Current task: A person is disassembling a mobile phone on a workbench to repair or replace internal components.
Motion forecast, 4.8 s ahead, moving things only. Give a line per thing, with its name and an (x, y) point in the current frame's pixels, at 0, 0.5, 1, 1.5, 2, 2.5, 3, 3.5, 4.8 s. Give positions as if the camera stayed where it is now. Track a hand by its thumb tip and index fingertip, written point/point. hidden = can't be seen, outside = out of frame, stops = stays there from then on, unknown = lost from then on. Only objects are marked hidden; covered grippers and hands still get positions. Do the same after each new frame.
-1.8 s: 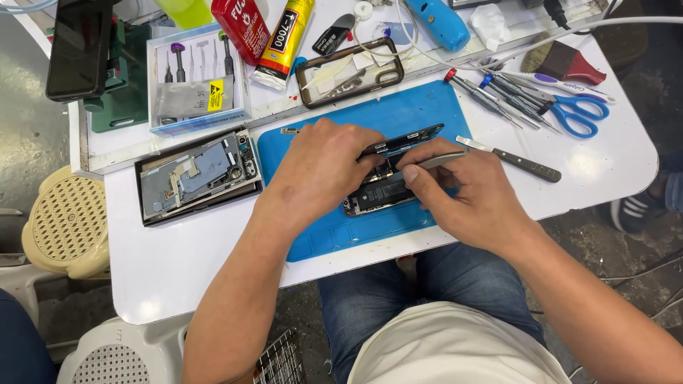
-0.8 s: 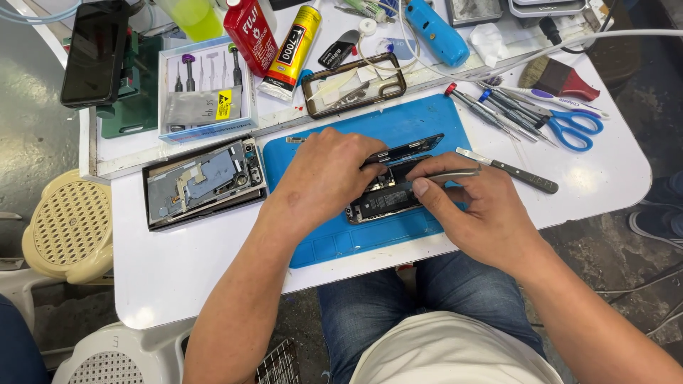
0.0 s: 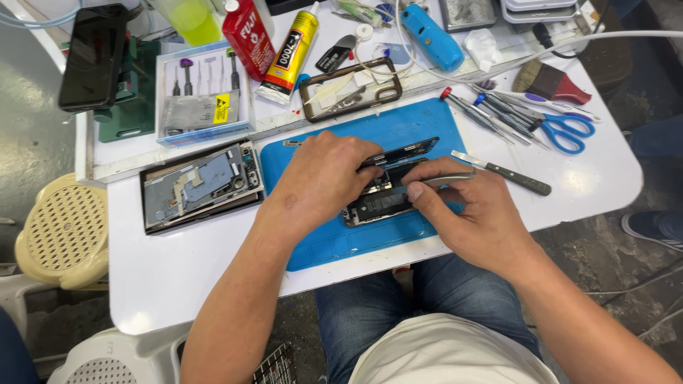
metal tweezers: (435, 181) (439, 187) (441, 191) (449, 185) (419, 169) stops
left hand: (377, 171)/(370, 170) (376, 171)/(375, 170) (377, 171)/(375, 169) (373, 170)/(379, 169) (373, 168)/(377, 168) (373, 168)/(379, 166) (374, 169)/(382, 155) stops
right hand: (413, 188)/(405, 185) (421, 192)/(411, 190) (421, 197)/(409, 199) (423, 192)/(414, 192) (406, 172)/(397, 176) (405, 171)/(397, 176) (404, 172)/(396, 175) (401, 178)/(391, 176) (404, 173)/(397, 174)

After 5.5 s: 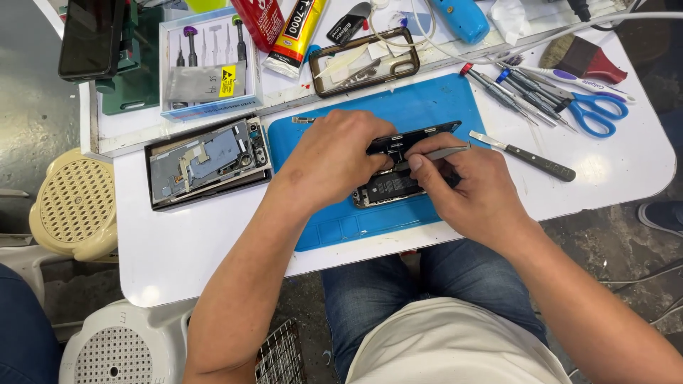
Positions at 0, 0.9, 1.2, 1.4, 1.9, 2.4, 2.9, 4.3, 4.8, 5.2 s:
left hand: (385, 161)/(394, 143) (387, 158)/(396, 142) (387, 160)/(400, 139) (387, 159)/(400, 138) (386, 158)/(400, 136) (383, 157)/(398, 137) (384, 157)/(399, 132) (388, 162)/(404, 136) (388, 158)/(405, 130) (383, 155)/(395, 130)

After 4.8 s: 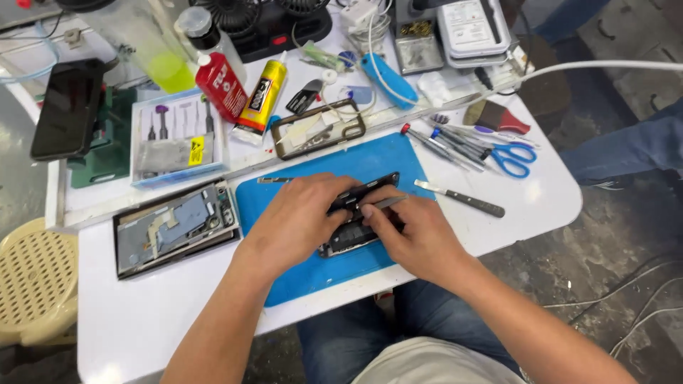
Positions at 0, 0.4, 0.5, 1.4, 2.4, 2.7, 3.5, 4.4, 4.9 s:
metal tweezers: (381, 205) (385, 201) (383, 202) (384, 202) (382, 203) (397, 202) (387, 214) (380, 216) (381, 214)
left hand: (345, 211)/(357, 186) (341, 208)/(350, 186) (341, 208)/(349, 187) (344, 211)/(350, 188) (344, 212)/(354, 181) (344, 211)/(356, 175) (341, 211)/(353, 166) stops
right hand: (367, 209)/(357, 213) (373, 208)/(364, 209) (373, 207)/(364, 209) (372, 204)/(366, 209) (372, 206)/(365, 208) (378, 210)/(372, 217) (382, 218)/(380, 212) stops

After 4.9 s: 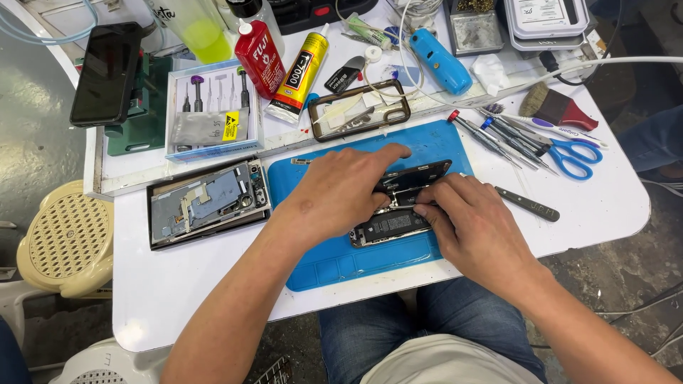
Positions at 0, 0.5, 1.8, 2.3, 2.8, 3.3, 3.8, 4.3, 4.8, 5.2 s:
metal tweezers: (423, 205) (422, 206) (437, 197) (430, 192) (428, 197) (426, 198) (427, 198) (424, 202) (444, 192) (426, 194)
left hand: (383, 198)/(399, 151) (383, 198)/(400, 151) (383, 196)/(402, 148) (384, 197)/(402, 146) (385, 198)/(401, 148) (385, 197)/(402, 149) (385, 198)/(402, 149) (385, 197)/(402, 148) (384, 191)/(396, 165) (381, 185)/(391, 172)
right hand: (420, 207)/(419, 203) (420, 207)/(417, 203) (428, 200)/(426, 196) (416, 197)/(414, 193) (417, 199)/(413, 196) (416, 199)/(411, 198) (416, 197)/(409, 197) (415, 200)/(409, 200) (442, 188)/(440, 187) (417, 190)/(408, 192)

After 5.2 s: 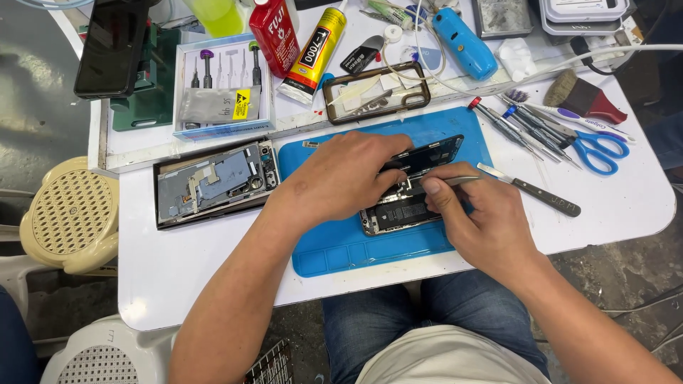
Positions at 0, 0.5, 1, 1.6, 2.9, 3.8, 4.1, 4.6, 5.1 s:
left hand: (396, 173)/(407, 160) (402, 164)/(406, 169) (403, 164)/(407, 169) (402, 164)/(409, 167) (406, 163)/(398, 175) (408, 159)/(407, 172) (410, 159)/(404, 173) (404, 160)/(401, 174) (401, 161)/(399, 173)

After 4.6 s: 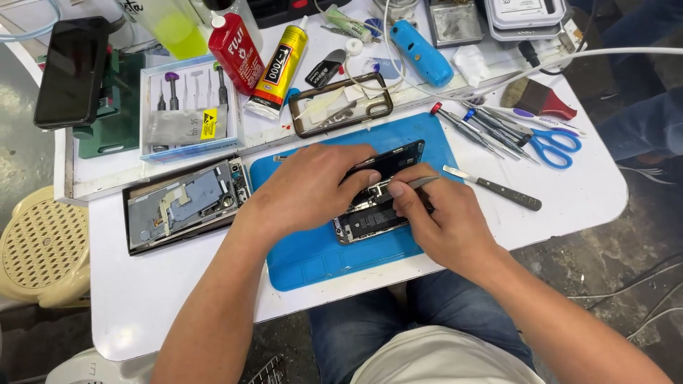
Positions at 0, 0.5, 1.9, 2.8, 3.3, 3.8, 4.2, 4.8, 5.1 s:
metal tweezers: (411, 185) (408, 189) (408, 191) (406, 194) (411, 192) (515, 160) (482, 161) stops
left hand: (371, 170)/(370, 183) (368, 170)/(367, 183) (368, 170)/(368, 183) (368, 170)/(366, 184) (372, 172)/(361, 185) (373, 177)/(371, 182) (374, 180)/(381, 174) (369, 177)/(368, 179) (361, 176)/(384, 163)
right hand: (399, 185)/(389, 191) (396, 190)/(386, 191) (397, 190)/(389, 194) (394, 193)/(386, 195) (396, 189)/(391, 190) (503, 164)/(501, 151) (471, 167)/(476, 162) (382, 244)/(390, 228) (379, 235)/(385, 229)

